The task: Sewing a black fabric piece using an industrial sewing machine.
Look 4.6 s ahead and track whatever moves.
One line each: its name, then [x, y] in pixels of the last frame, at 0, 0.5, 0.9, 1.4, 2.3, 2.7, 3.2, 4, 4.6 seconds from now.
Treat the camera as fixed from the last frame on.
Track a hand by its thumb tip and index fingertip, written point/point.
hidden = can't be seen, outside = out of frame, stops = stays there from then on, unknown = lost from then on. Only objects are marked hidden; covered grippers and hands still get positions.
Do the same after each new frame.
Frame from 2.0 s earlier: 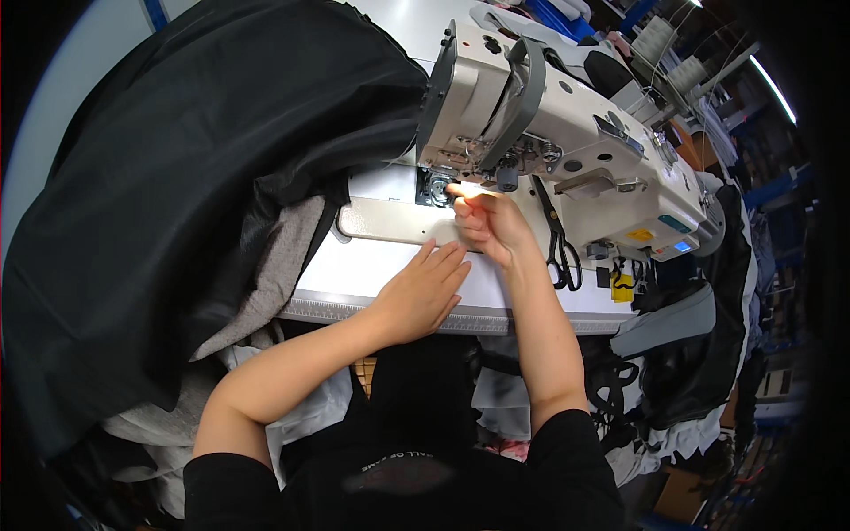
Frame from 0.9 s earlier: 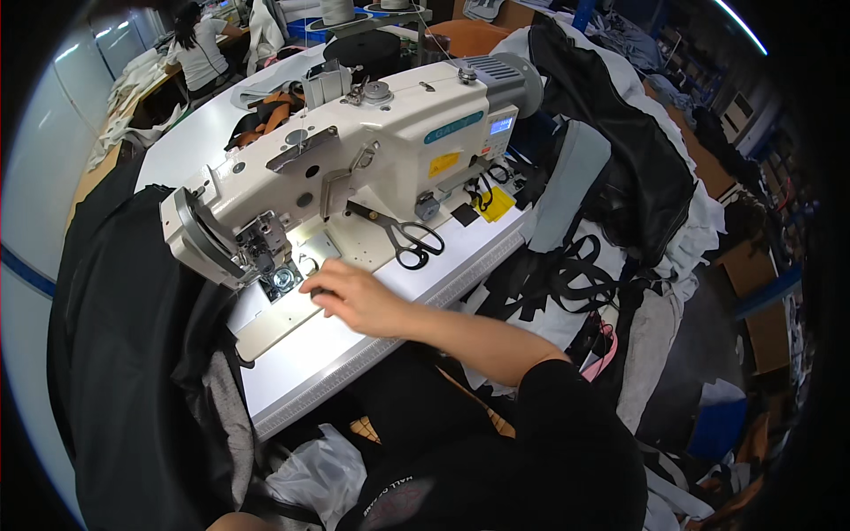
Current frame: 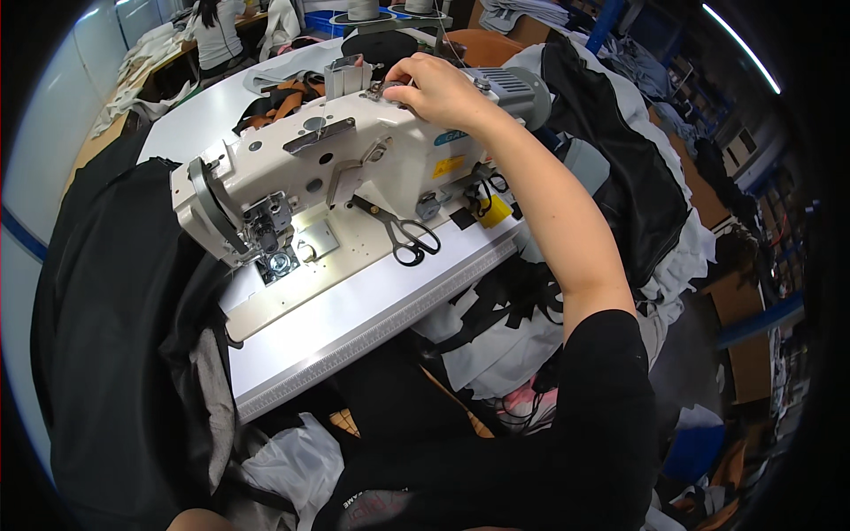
bobbin wound with grey thread: [396, 88] [380, 114] [358, 153] [353, 200] [372, 224] [380, 222] hidden hidden hidden
left hand: outside [207, 493]/[174, 412] [343, 138]/[369, 130] [359, 190]/[367, 178] [387, 226]/[400, 223] [391, 225]/[408, 227] [403, 185]/[406, 205] [471, 129]/[476, 147] [470, 180]/[470, 201]
right hand: [385, 98]/[392, 86] [387, 73]/[394, 63] [356, 167]/[332, 132] [405, 97]/[382, 73] [409, 101]/[391, 75] [394, 98]/[390, 77] [438, 170]/[442, 159] [453, 89]/[467, 86] [478, 229]/[483, 225]

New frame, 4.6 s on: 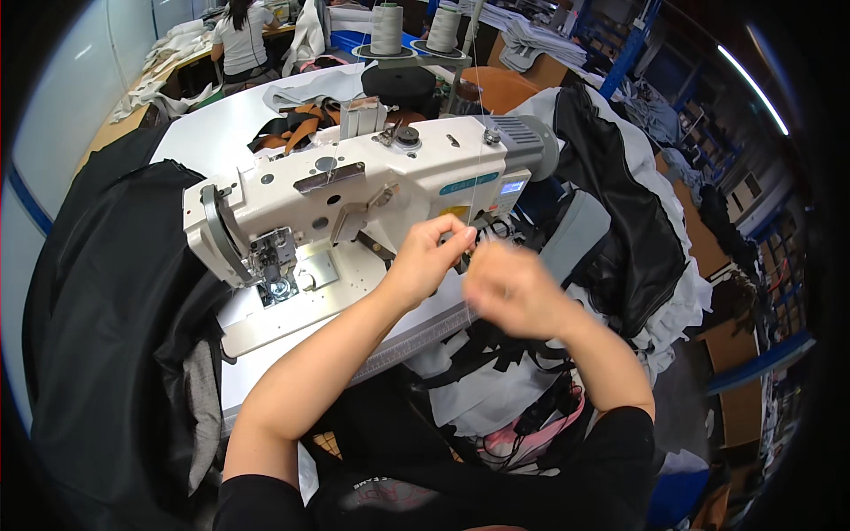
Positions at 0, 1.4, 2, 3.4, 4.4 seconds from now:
left hand: [472, 231]/[470, 250] [282, 377]/[278, 384] [284, 377]/[280, 385] stops
right hand: [473, 281]/[479, 277] [428, 129]/[432, 129] [432, 131]/[432, 132] [442, 127]/[442, 130] [421, 120]/[418, 115]

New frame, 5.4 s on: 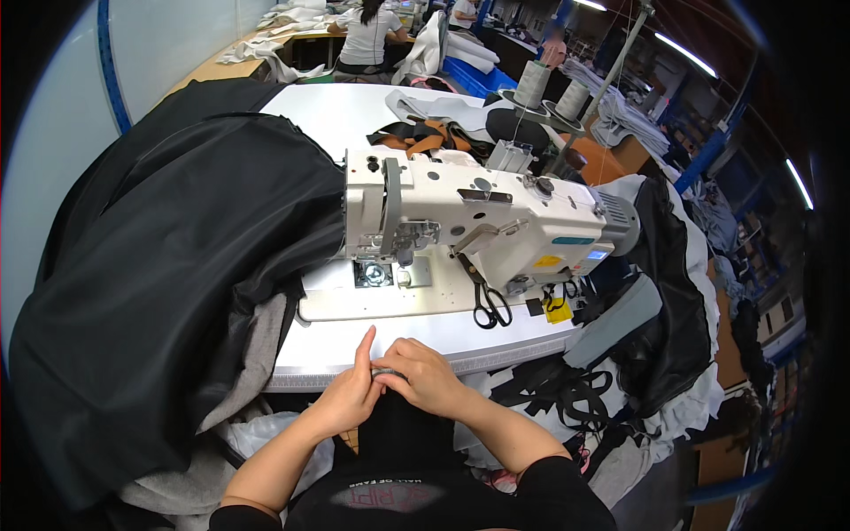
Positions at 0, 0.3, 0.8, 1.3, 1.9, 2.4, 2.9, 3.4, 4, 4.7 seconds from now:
bobbin wound with grey thread: [385, 374] [381, 384] [389, 356] [401, 323] [375, 278] stops
left hand: [379, 382]/[367, 329] [382, 391]/[365, 332] [394, 369]/[392, 339] [379, 333]/[374, 335] [380, 302]/[373, 303] [379, 302]/[377, 295] [378, 304]/[380, 294] [380, 295]/[375, 289] [371, 303]/[371, 295] [353, 285]/[346, 277]
right hand: [382, 380]/[376, 365] [381, 387]/[380, 375] [398, 363]/[398, 349] [411, 323]/[406, 323] [379, 268]/[383, 272] [388, 276]/[385, 273] [390, 287]/[377, 268] [386, 288]/[389, 283] [378, 308]/[387, 307] [379, 303]/[370, 287]

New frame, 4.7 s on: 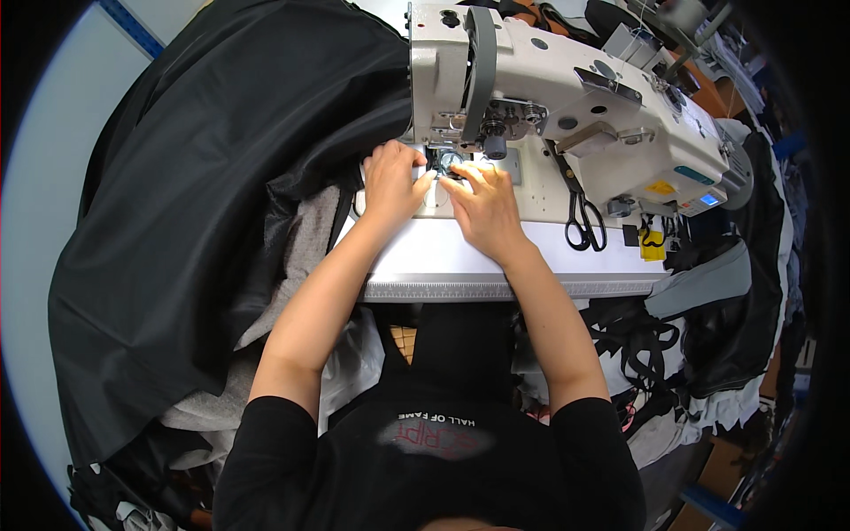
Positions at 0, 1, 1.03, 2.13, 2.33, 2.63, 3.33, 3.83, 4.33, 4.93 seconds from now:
left hand: [426, 175]/[418, 165] [425, 170]/[423, 162] [427, 171]/[425, 163] [421, 166]/[414, 167] [415, 172]/[422, 166] [411, 172]/[417, 166] [413, 169]/[414, 166] [422, 162]/[415, 163] [412, 169]/[416, 160] [395, 157]/[391, 162]
right hand: [456, 200]/[446, 179] [749, 154]/[750, 148] [748, 148]/[747, 145] [749, 188]/[743, 181] [750, 157]/[745, 159] [749, 167]/[744, 165] [741, 193]/[740, 189] [742, 148]/[740, 154] [748, 197]/[740, 189] [746, 192]/[737, 183]

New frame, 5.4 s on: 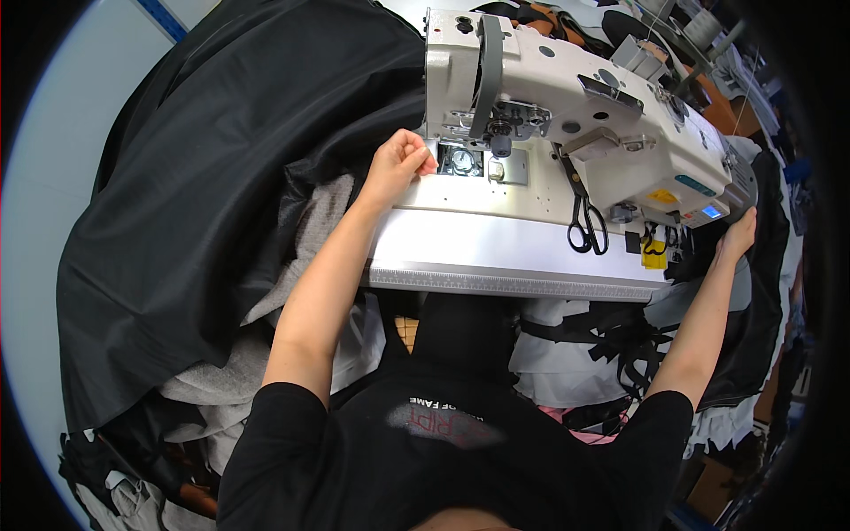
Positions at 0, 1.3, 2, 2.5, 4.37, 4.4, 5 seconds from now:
metal slide plate with edge guide: [507, 167] [507, 167] [500, 167] [495, 167] [472, 165] stops
large black fabric piece with grey lining: [215, 175] [215, 175] [215, 175] [215, 175] [232, 190] [234, 189] [250, 193]
left hand: [427, 147]/[425, 151] [438, 154]/[431, 156] [406, 137]/[405, 134] [405, 157]/[409, 159] [390, 179]/[410, 164] [391, 178]/[411, 163] [407, 193]/[423, 172]
right hand: [753, 209]/[746, 200] [508, 196]/[519, 173] unknown

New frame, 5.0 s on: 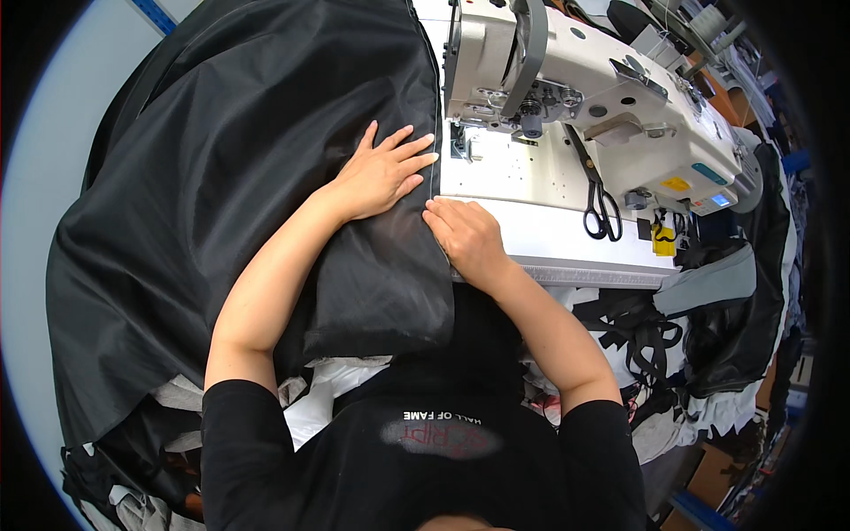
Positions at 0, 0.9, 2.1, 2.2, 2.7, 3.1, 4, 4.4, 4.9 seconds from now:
large black fabric piece with grey lining: [246, 183] [263, 172] [266, 170] [265, 174] [261, 184] [262, 187] [254, 231] [247, 225] [260, 224]
left hand: [416, 179]/[431, 157] [443, 151]/[444, 124] unknown
right hand: [435, 226]/[433, 213] [467, 203]/[463, 183] [463, 197]/[461, 184] [462, 198]/[460, 184] [469, 207]/[461, 191] [449, 231]/[439, 214] [400, 333]/[395, 315] [409, 339]/[406, 318] [470, 249]/[489, 210]

